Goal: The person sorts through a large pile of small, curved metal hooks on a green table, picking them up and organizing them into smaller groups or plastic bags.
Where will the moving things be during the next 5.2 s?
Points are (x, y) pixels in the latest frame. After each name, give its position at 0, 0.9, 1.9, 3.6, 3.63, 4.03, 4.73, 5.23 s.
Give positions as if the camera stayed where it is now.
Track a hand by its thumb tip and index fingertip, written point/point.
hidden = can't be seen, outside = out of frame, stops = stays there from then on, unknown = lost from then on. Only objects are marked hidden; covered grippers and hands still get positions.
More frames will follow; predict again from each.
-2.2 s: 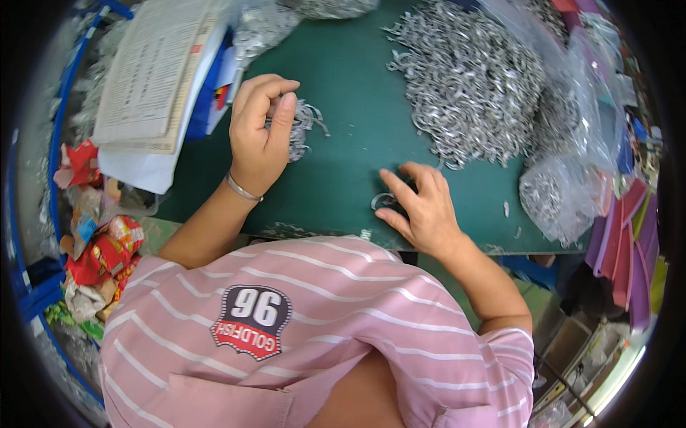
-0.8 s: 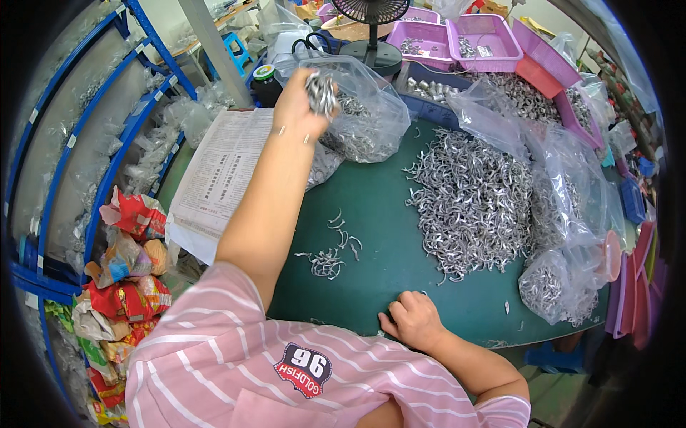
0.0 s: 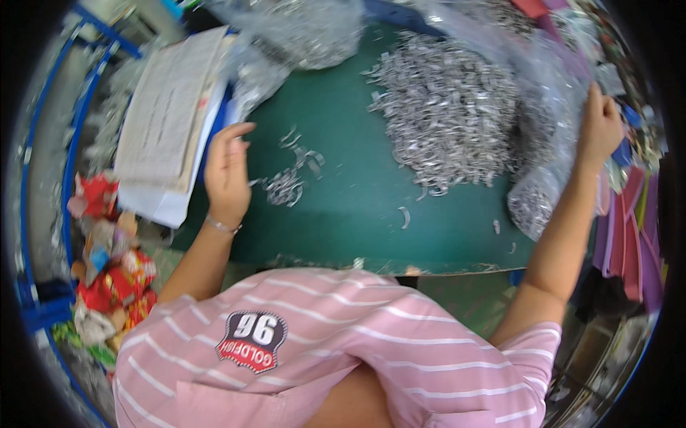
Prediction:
large pile of metal hooks: (448, 112) (448, 112) (448, 112) (431, 132) (429, 130) (423, 131) (418, 123) (408, 135)
handful of metal hooks: (287, 180) (304, 184) (296, 156) hidden hidden hidden hidden hidden
left hand: (234, 141)/(246, 125) (311, 152)/(299, 161) (299, 126)/(308, 132) (459, 63)/(454, 68) (455, 62)/(451, 67) (417, 58)/(412, 60) (378, 124)/(369, 101) (429, 68)/(415, 45)
right hand: (578, 80)/(576, 101) (402, 215)/(407, 212) (324, 156)/(318, 136) (457, 84)/(471, 72) (454, 84)/(468, 72) (433, 89)/(439, 78) (407, 132)/(425, 96) (439, 66)/(456, 59)

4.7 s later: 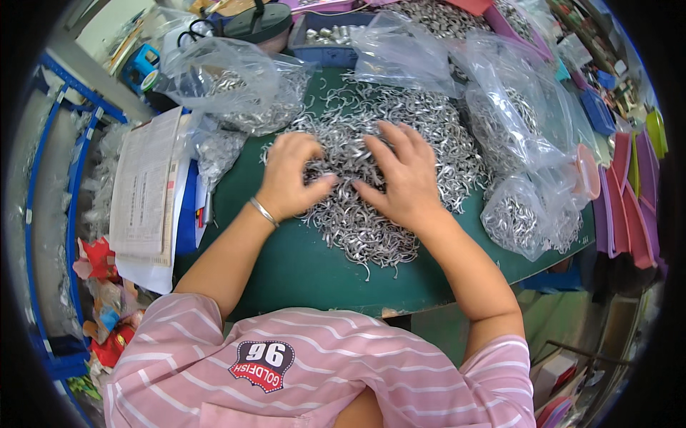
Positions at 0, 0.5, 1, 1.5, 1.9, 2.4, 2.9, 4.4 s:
large pile of metal hooks: (375, 166) (370, 178) (371, 173) (370, 154) (367, 162) (369, 169) (360, 166) (356, 206)
left hand: (333, 177)/(320, 156) (378, 105)/(361, 84) (365, 114)/(360, 91) (360, 219)/(365, 180) (355, 191)/(360, 164) (354, 245)/(360, 212) (364, 191)/(363, 183) (346, 285)/(348, 279)
right hand: (361, 180)/(370, 141) (388, 101)/(406, 87) (391, 97)/(398, 80) (375, 246)/(379, 202) (373, 216)/(380, 181) (382, 239)/(389, 209) (400, 196)/(391, 181) (364, 286)/(365, 282)

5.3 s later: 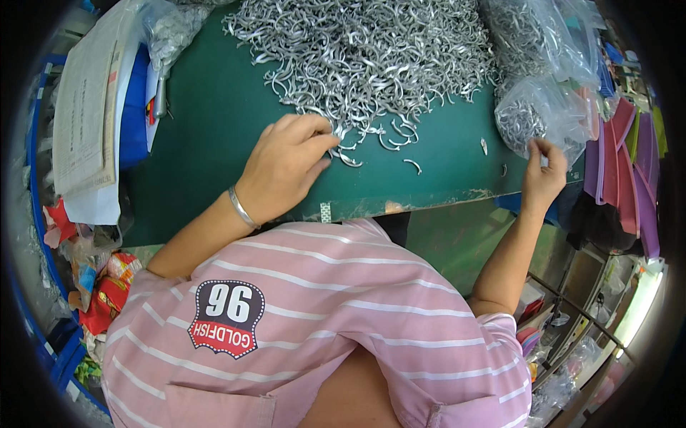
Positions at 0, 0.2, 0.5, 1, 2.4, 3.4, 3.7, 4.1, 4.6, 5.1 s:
curved metal hook: (413, 165) (413, 165) (384, 177) (361, 180) hidden hidden hidden hidden hidden hidden
curved metal hook: hidden hidden hidden (382, 145) (393, 161) hidden hidden hidden hidden hidden
curved metal hook: hidden hidden hidden hidden (381, 143) (374, 163) (356, 154) (249, 140) (222, 143) (222, 143)
curved metal hook: hidden hidden hidden hidden hidden hidden (356, 171) (356, 171) (345, 180) (347, 186)
left hand: (322, 157)/(333, 139) (323, 134)/(333, 123) (363, 181)/(366, 166) (348, 184)/(351, 176) (361, 172)/(364, 161) (362, 160)/(364, 152) (340, 149)/(343, 143) (236, 141)/(235, 133) (330, 182)/(332, 168) (334, 195)/(334, 184)
right hand: (526, 139)/(534, 137) (443, 151)/(450, 144) (396, 179)/(401, 174) (384, 163)/(387, 151) (414, 163)/(428, 162) (383, 165)/(386, 159) (408, 147)/(409, 141) (379, 169)/(381, 163) (353, 185)/(358, 179) (347, 190)/(362, 169)

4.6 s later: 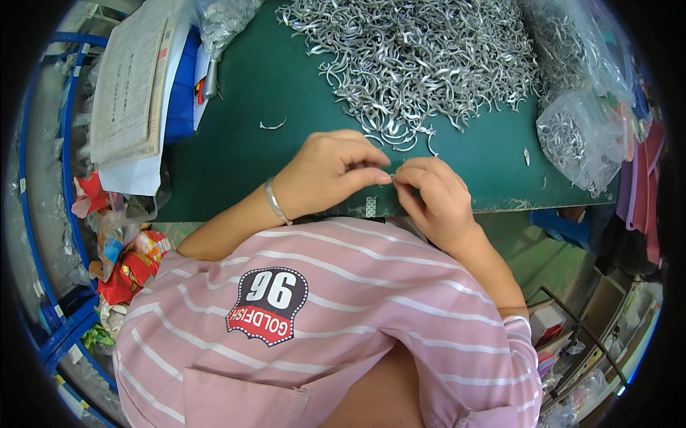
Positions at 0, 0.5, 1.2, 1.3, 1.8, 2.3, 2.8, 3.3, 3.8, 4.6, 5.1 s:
curved metal hook: (392, 177) (395, 181) (273, 115) stops
curved metal hook: hidden hidden (357, 152) (372, 147) (337, 143) (278, 125) (268, 115) stops
curved metal hook: hidden hidden hidden hidden (356, 153) (359, 153) (380, 191) (384, 184) (412, 54) (583, 145) hidden
left hand: (377, 177)/(380, 163) (380, 190)/(381, 179) (324, 140)/(322, 129) (351, 156)/(351, 139) (320, 150)/(317, 144) (270, 130)/(268, 123) (368, 190)/(372, 178) (373, 190)/(374, 179) (366, 162)/(365, 152) (359, 156)/(359, 150) (366, 167)/(368, 159)
right hand: (399, 183)/(405, 176) (393, 186)/(411, 166) (383, 145)/(384, 141) (387, 151)/(389, 145) (386, 167)/(381, 156) (378, 161)/(374, 153) (404, 192)/(395, 186) (395, 190)/(394, 184) (419, 71)/(418, 74) (577, 140)/(581, 135) (418, 152)/(417, 145)

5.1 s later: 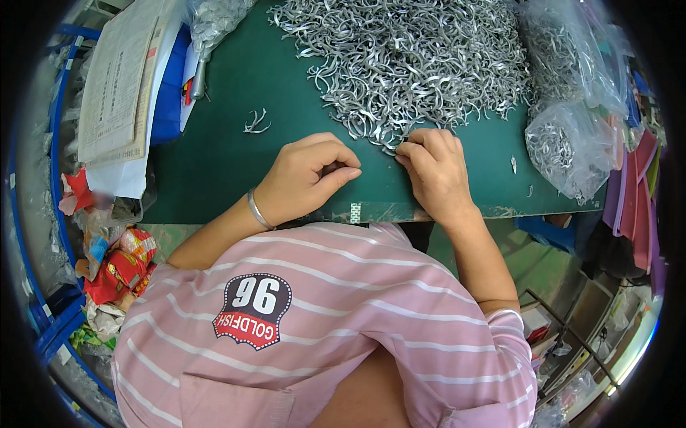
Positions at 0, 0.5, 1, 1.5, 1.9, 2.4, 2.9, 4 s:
curved metal hook: (390, 152) (386, 183) (364, 191) stops
curved metal hook: hidden hidden (385, 140) (375, 154) (376, 165) (362, 182) (358, 190) (358, 190)
curved metal hook: hidden hidden hidden hidden hidden (378, 143) (371, 166) hidden
left hand: (352, 173)/(354, 165) (372, 183)/(378, 172) (346, 192)/(350, 187) (357, 173)/(360, 154) (357, 164)/(361, 154) (351, 184)/(353, 177) (362, 172)/(364, 159) (311, 140)/(314, 128)
right hand: (404, 158)/(404, 151) (394, 185)/(391, 183) (398, 151)/(395, 139) (391, 163)/(392, 157) (385, 174)/(395, 164) (391, 157)/(389, 150) (383, 169)/(383, 161) (405, 145)/(405, 139)

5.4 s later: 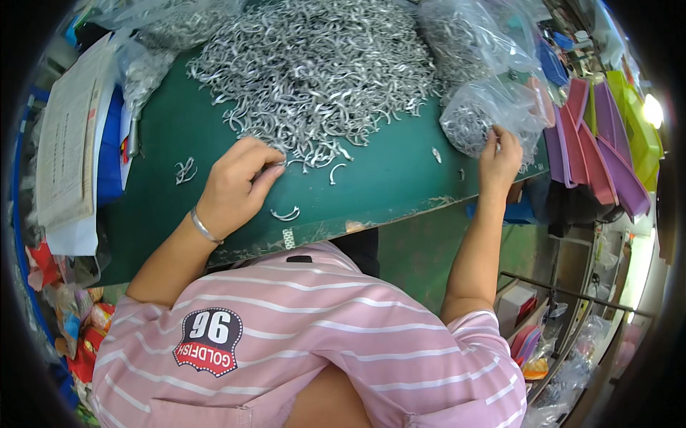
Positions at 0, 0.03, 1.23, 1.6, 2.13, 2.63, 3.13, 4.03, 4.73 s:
curved metal hook: hidden hidden hidden (336, 162) (311, 180) (308, 181) (223, 137) hidden hidden
curved metal hook: hidden hidden hidden hidden hidden hidden (327, 168) (249, 167) hidden
curved metal hook: hidden hidden hidden hidden hidden hidden hidden (330, 172) (310, 164)
left hand: (278, 168)/(280, 161) (278, 168)/(280, 160) (288, 215)/(293, 207) (285, 216)/(287, 210) (293, 188)/(298, 165) (292, 189)/(291, 181) (215, 154)/(211, 148) (238, 158)/(241, 151) (264, 175)/(270, 161)
right hand: (490, 133)/(491, 129) (483, 133)/(483, 128) (317, 216)/(310, 208) (354, 155)/(359, 150) (331, 168)/(331, 162) (323, 184)/(323, 174) (331, 170)/(331, 169) (334, 168)/(337, 164) (321, 167)/(321, 161)

